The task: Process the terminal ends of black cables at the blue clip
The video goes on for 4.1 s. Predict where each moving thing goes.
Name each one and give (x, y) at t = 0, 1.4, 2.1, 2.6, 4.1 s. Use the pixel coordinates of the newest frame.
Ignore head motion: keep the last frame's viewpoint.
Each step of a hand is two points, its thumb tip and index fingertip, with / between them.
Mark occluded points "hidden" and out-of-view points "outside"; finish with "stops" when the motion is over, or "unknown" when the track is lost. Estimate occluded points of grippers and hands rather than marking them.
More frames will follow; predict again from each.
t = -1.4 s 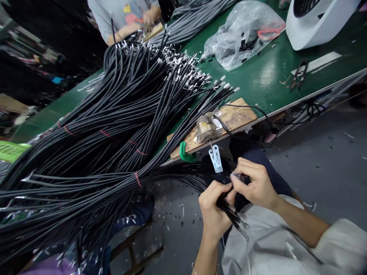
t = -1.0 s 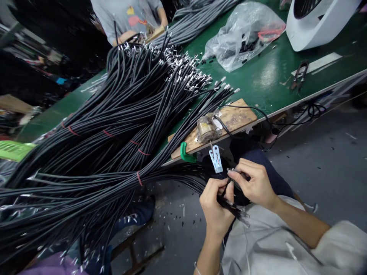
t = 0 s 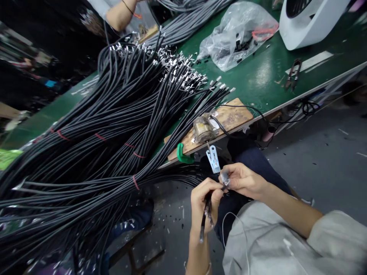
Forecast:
left hand: (222, 188)/(226, 195) (233, 188)/(232, 191) (220, 185)/(222, 189) (226, 186)/(230, 190) (222, 183)/(228, 200)
right hand: (227, 185)/(225, 184) (228, 199)/(227, 196) (224, 176)/(227, 183) (226, 169)/(228, 178) (223, 181)/(223, 181)

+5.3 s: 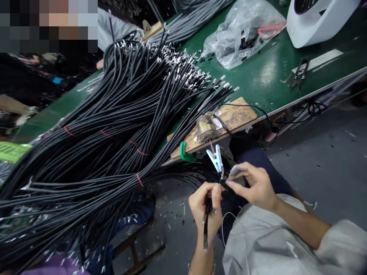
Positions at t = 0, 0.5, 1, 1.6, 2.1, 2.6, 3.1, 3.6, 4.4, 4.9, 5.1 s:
bunch of black cables: (196, 182) (195, 179) (192, 173) (193, 177) (196, 177) (197, 178) (195, 179) (194, 177) (191, 173) (193, 179) (195, 179)
left hand: (218, 184)/(223, 194) (226, 190)/(226, 195) (221, 182)/(219, 186) (226, 183)/(230, 185) (225, 186)/(226, 187) (223, 183)/(226, 205) (227, 186)/(226, 198) (226, 188)/(222, 195) (221, 183)/(220, 190) (227, 192)/(226, 190) (220, 186)/(222, 191)
right hand: (228, 181)/(229, 173) (227, 182)/(234, 193) (216, 144)/(208, 161) (241, 167)/(239, 168) (227, 178)/(230, 187) (227, 175)/(230, 184) (227, 176)/(229, 181) (224, 167)/(230, 172) (227, 146)/(220, 159) (226, 181)/(229, 187) (226, 175)/(229, 183)

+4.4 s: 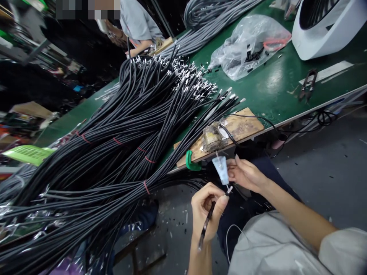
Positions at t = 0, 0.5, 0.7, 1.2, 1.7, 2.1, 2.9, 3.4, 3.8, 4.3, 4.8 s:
bunch of black cables: (196, 184) (199, 190) (201, 189) (200, 189) (200, 189) (201, 189) (200, 188) (201, 187) stops
left hand: (227, 196)/(226, 204) (232, 205)/(232, 203) (226, 199)/(228, 203) (224, 196)/(228, 216) (227, 196)/(225, 207) (230, 196)/(230, 205) (223, 194)/(226, 204) (223, 194)/(229, 205) (227, 194)/(229, 203) (224, 192)/(230, 201) (236, 199)/(238, 207)
right hand: (233, 157)/(226, 169) (233, 195)/(235, 201) (232, 187)/(235, 196) (231, 196)/(224, 190) (233, 182)/(236, 175) (234, 187)/(235, 181) (232, 194)/(233, 190) (233, 191)/(231, 184) (230, 187)/(231, 169) (234, 184)/(229, 176) (235, 191)/(242, 196)

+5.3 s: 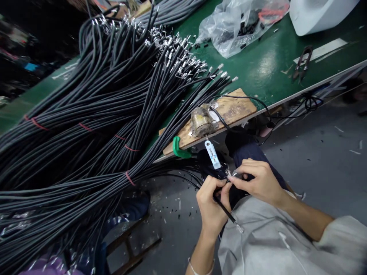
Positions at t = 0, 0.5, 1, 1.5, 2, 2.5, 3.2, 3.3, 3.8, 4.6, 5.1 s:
bunch of black cables: (195, 174) (194, 175) (192, 173) (190, 173) (186, 165) (185, 164) (190, 175) (190, 177) (193, 179) (193, 172) (193, 170)
left hand: (227, 182)/(227, 191) (227, 180)/(228, 187) (218, 176)/(223, 186) (220, 185)/(219, 190) (220, 176)/(216, 182) (219, 172)/(217, 177) (227, 189)/(231, 188) (226, 187)/(227, 187) (222, 185)/(225, 190) (230, 191)/(224, 199) (217, 189)/(221, 190)
right hand: (231, 175)/(238, 182) (235, 173)/(231, 163) (225, 165)/(219, 169) (217, 178)/(224, 188) (211, 143)/(207, 160) (215, 142)/(207, 162) (223, 188)/(223, 190) (220, 185)/(222, 186) (225, 178)/(225, 186) (226, 180)/(226, 186) (226, 171)/(222, 176)

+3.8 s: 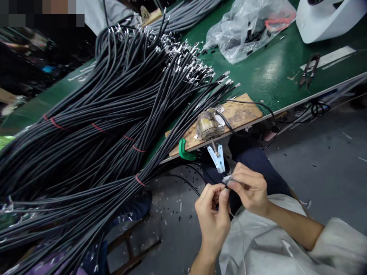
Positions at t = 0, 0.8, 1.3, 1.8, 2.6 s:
bunch of black cables: (196, 182) (197, 175) (197, 173) (191, 173) (196, 164)
left hand: (225, 189)/(228, 194) (233, 196)/(227, 203) (220, 193)/(224, 195) (229, 196)/(228, 202) (220, 177)/(218, 184)
right hand: (229, 182)/(229, 190) (230, 185)/(230, 191) (230, 175)/(225, 181) (237, 190)/(234, 197) (219, 148)/(210, 160)

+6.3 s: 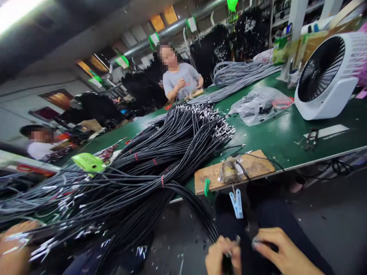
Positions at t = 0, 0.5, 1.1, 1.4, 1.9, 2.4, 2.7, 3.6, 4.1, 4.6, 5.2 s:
bunch of black cables: (201, 214) (198, 207) (202, 214) (201, 214) (202, 213) (204, 211) (205, 210) (205, 214) stops
left hand: (244, 245)/(246, 250) (231, 227)/(230, 232) (237, 238)/(240, 238) (238, 235)/(235, 238) (231, 232)/(235, 256) (227, 227)/(234, 250) (244, 239)/(240, 248) (247, 231)/(247, 238) (249, 235)/(251, 234) (247, 233)/(249, 231) (242, 226)/(242, 227)
right hand: (250, 243)/(250, 251) (233, 230)/(234, 229) (237, 229)/(241, 232) (237, 223)/(238, 230) (241, 226)/(234, 228) (234, 225)/(234, 224) (240, 227)/(240, 230) (259, 228)/(250, 227) (252, 222)/(250, 230) (250, 219)/(252, 227) (244, 215)/(244, 217)

